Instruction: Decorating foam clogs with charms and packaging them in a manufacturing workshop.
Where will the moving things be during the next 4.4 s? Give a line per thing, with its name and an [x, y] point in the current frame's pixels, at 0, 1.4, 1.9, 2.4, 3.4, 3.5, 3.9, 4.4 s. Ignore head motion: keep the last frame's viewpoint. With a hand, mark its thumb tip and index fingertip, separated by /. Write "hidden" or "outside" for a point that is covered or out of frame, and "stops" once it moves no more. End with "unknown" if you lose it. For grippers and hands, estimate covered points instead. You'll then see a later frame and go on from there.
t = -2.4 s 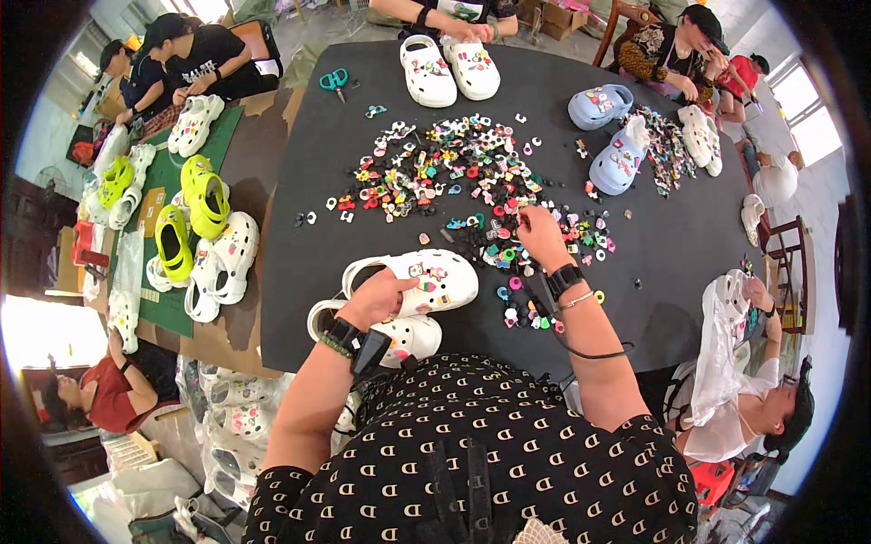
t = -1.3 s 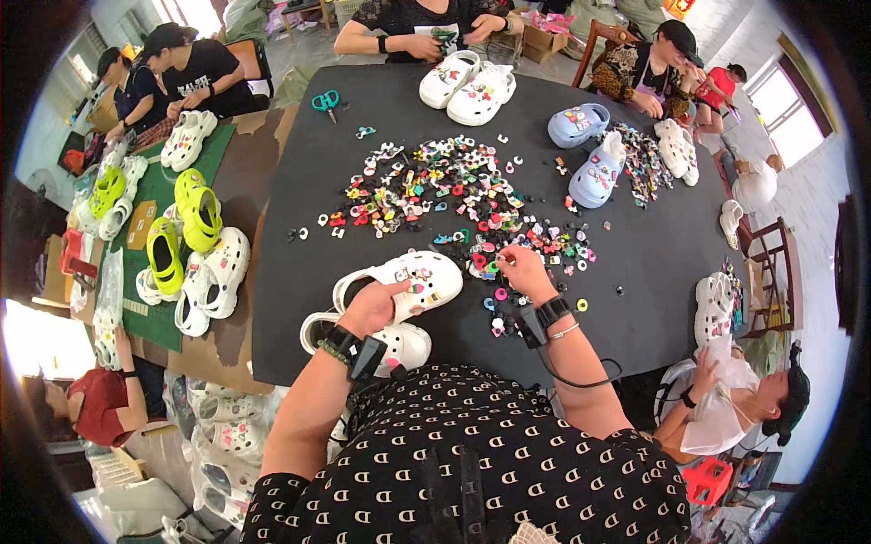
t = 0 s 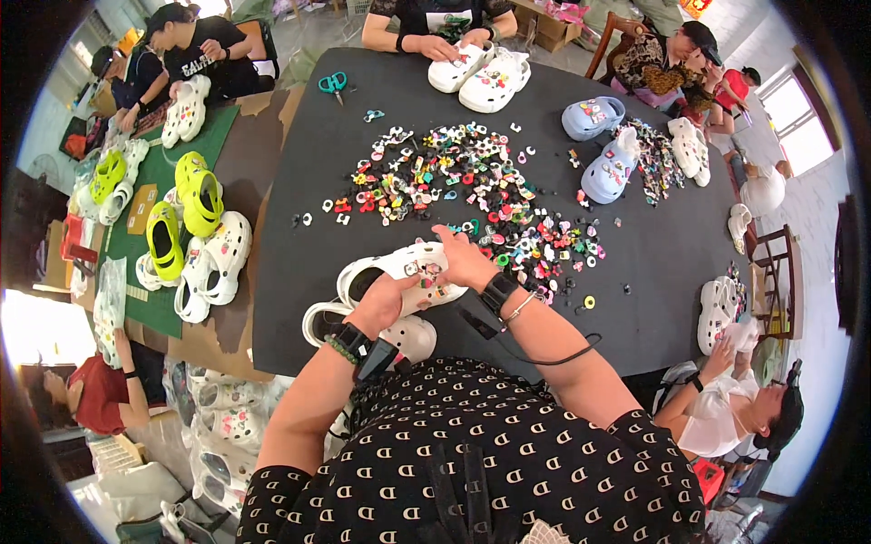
white clog with lettering charm: [406, 276] [403, 277] [403, 269] [402, 280] [381, 275] stops
white clog with yellow and pink charms: [395, 336] [395, 336] [395, 336] [395, 336] [381, 335] [378, 334] [374, 334] [387, 330]
left hand: [419, 274]/[428, 264] [418, 276]/[425, 262] [416, 270]/[423, 257] [394, 277]/[391, 266] [378, 332]/[360, 334] [379, 332]/[358, 335] [376, 325]/[359, 325] [387, 317]/[374, 321]
right hand: [435, 285]/[434, 230] [436, 283]/[450, 246] [434, 276]/[450, 243] [438, 279]/[453, 254] [487, 323]/[487, 315] [487, 331]/[487, 322] [494, 332]/[494, 323] [582, 302]/[585, 299]

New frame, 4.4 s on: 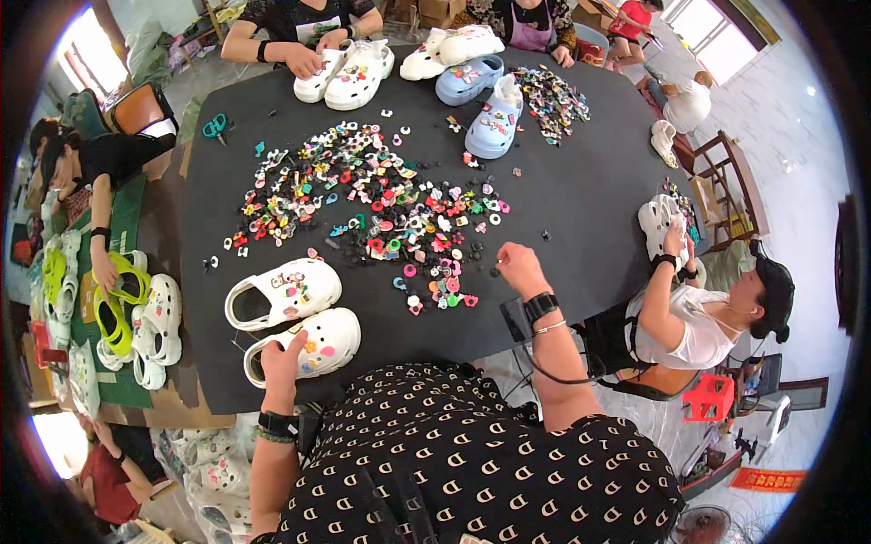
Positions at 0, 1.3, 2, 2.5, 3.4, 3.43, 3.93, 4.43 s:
small pink charm: hidden hidden [498, 208] [469, 224] [332, 337] stops
right hand: [499, 262]/[501, 258] [492, 243]/[498, 236] [500, 210]/[506, 204] [472, 227]/[473, 224] [336, 338]/[338, 331] [336, 338]/[338, 331] [340, 333]/[336, 304] [334, 335]/[339, 297]

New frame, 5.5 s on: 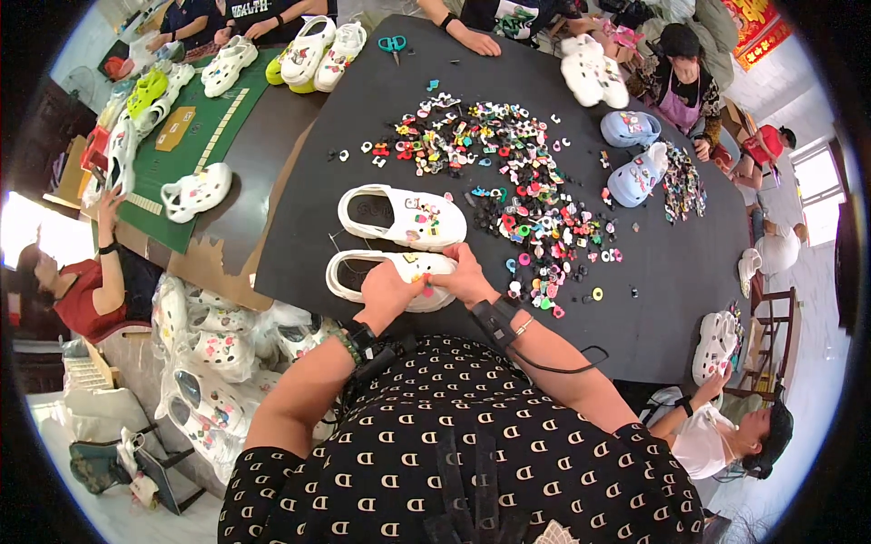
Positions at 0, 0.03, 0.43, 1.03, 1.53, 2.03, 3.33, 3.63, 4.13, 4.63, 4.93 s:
white clog with lettering charm: [403, 216] [403, 216] [403, 216] [403, 216] [403, 216] [405, 211] [185, 163] stops
white clog with yellow and pink charms: [396, 279] [395, 279] [398, 279] [394, 281] [391, 262] [398, 268] [211, 167] stops
clear plastic bag: [204, 412] [204, 412] [204, 412] [204, 412] [204, 412] [204, 412] [204, 412] [204, 412] [207, 418] [171, 336] [253, 218]
white clog with pink and blue charms: [214, 398] [214, 398] [214, 398] [214, 398] [214, 398] [214, 398] [214, 398] [214, 398] [213, 397] [194, 335] [266, 248]
white clog with multicolored charms: [196, 426] [196, 426] [196, 426] [196, 426] [196, 426] [196, 426] [196, 426] [196, 426] [201, 433] [147, 335] [246, 192]
left hand: [425, 278]/[405, 267] [425, 278]/[404, 268] [422, 279]/[402, 271] [422, 283]/[410, 268] [413, 262]/[384, 250] [411, 254]/[389, 218] [230, 222]/[229, 222] [206, 307]/[198, 307] [204, 396]/[196, 402] [169, 355]/[166, 346] [248, 239]/[261, 229]
right hand: [427, 277]/[445, 251] [426, 278]/[445, 250] [428, 278]/[439, 255] [423, 283]/[443, 256] [426, 274]/[434, 254] [473, 285]/[484, 260] [482, 286]/[493, 263] [488, 274]/[499, 254] [487, 272]/[500, 252] [483, 280]/[493, 258] [478, 286]/[490, 263]

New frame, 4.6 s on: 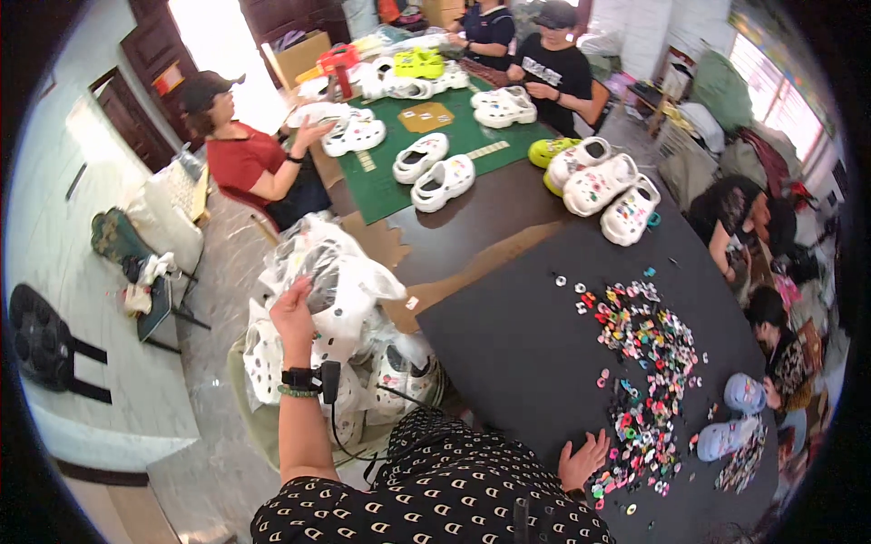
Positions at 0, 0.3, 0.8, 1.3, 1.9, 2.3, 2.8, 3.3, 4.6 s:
clear plastic bag: [333, 288] [510, 297] [570, 363] [551, 358] [570, 354] [569, 360] [549, 366] [552, 368] [561, 356]
white clog with pink and blue charms: [347, 302] [485, 316] [541, 362] [540, 365] [540, 365] [540, 365] [524, 362] [527, 357] [534, 349]
white clog with multicolored charms: [308, 261] [506, 263] [577, 333] [572, 332] [572, 332] [572, 332] [564, 347] [565, 348] [571, 344]
left hand: [307, 290]/[311, 282] [476, 296]/[495, 300] [545, 373]/[560, 359] [522, 412]/[511, 420] [542, 428]/[531, 446] [526, 420]/[514, 429] [469, 429]/[450, 434] [531, 417]/[523, 402] [554, 404]/[551, 399]
right hand: [571, 446]/[591, 436] [567, 448]/[588, 439] [572, 446]/[582, 443] [532, 446]/[527, 451] [543, 427]/[534, 432] [533, 418]/[527, 424] [597, 399]/[592, 405] [563, 416]/[552, 421] [528, 386]/[545, 374]

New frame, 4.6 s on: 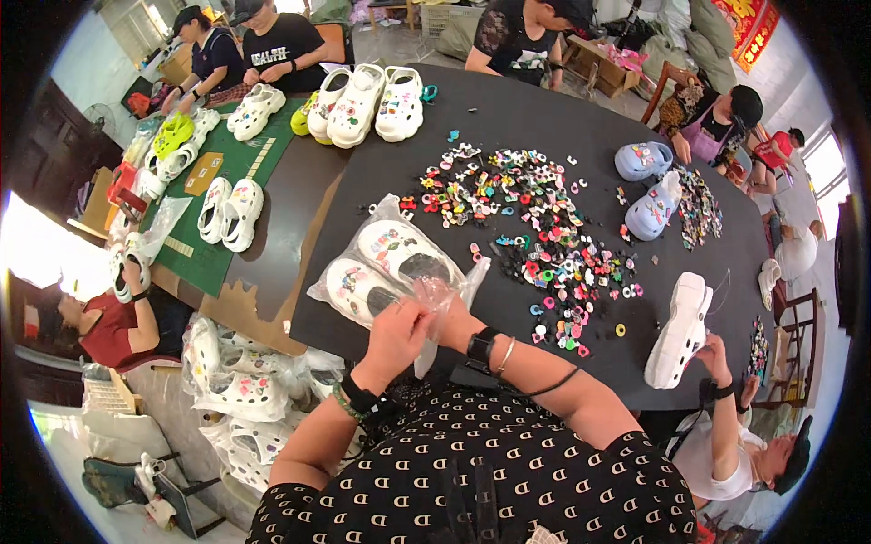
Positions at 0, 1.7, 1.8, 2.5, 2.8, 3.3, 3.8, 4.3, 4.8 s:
clear plastic bag: [397, 276] [392, 307] [364, 300] [264, 276] [213, 292] [235, 265] [316, 325] [361, 307] [350, 306]
white clog with pink and blue charms: [362, 292] [420, 361] [443, 338] [482, 329] [439, 290] [404, 287] stops
white clog with multicolored charms: [407, 256] [427, 292] [455, 277] [502, 276] [487, 256] [463, 272] stops
left hand: [429, 317]/[422, 316] [337, 253]/[330, 267] [302, 253]/[297, 265] [180, 293]/[177, 293] [165, 289]/[178, 288] [167, 295]/[183, 272] [255, 298]/[228, 276] [299, 335]/[334, 301] [351, 321]/[336, 289]
right hand: [412, 316]/[416, 295] [478, 332]/[471, 324] [488, 325]/[487, 314] [521, 321]/[524, 308] [485, 301]/[494, 292] [425, 313]/[422, 246] [386, 345]/[363, 328] [377, 320]/[353, 285] [392, 365]/[363, 311]

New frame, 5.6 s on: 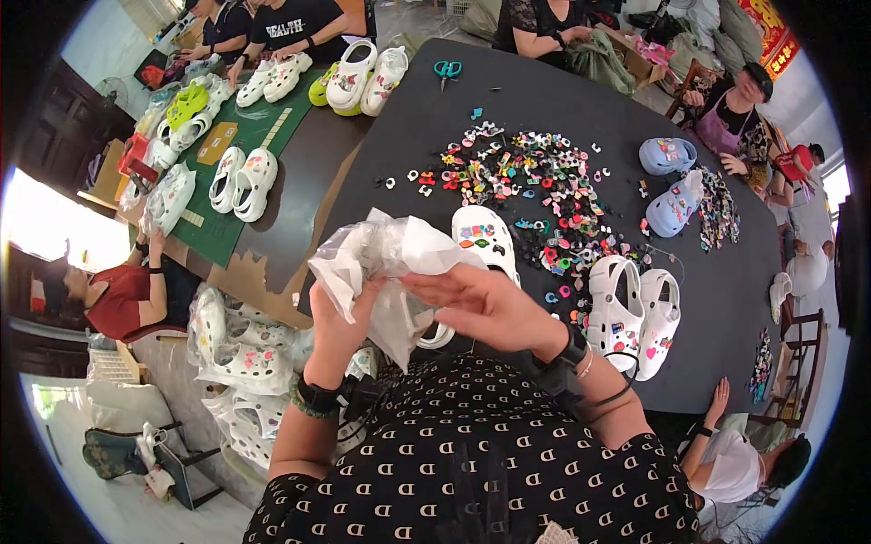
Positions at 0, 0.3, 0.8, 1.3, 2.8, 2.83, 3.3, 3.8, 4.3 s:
clear plastic bag: [384, 269] [393, 267] [380, 272] [399, 325] [417, 278] [415, 278] [410, 266] [414, 240] [414, 240]
white clog with pink and blue charms: [435, 333] [435, 333] [435, 333] [435, 333] [419, 265] [418, 265] [417, 267] [409, 241] [404, 231]
white clog with multicolored charms: [485, 245] [485, 245] [485, 245] [485, 245] [485, 245] [485, 245] [485, 245] [485, 264] [458, 279]
left hand: [382, 279]/[368, 253] [390, 273]/[381, 250] [366, 274]/[368, 249] [411, 322]/[408, 303] [415, 308]/[387, 242] [415, 310]/[384, 240] [409, 291]/[394, 244] [385, 249]/[394, 207] [420, 276]/[410, 269]
right hand: [441, 319]/[413, 265] [453, 298]/[428, 279] [451, 314]/[460, 226] [426, 340]/[395, 297] [434, 302]/[414, 248] [431, 302]/[411, 250] [422, 279]/[413, 254] [508, 280]/[529, 278] [436, 358]/[432, 329]

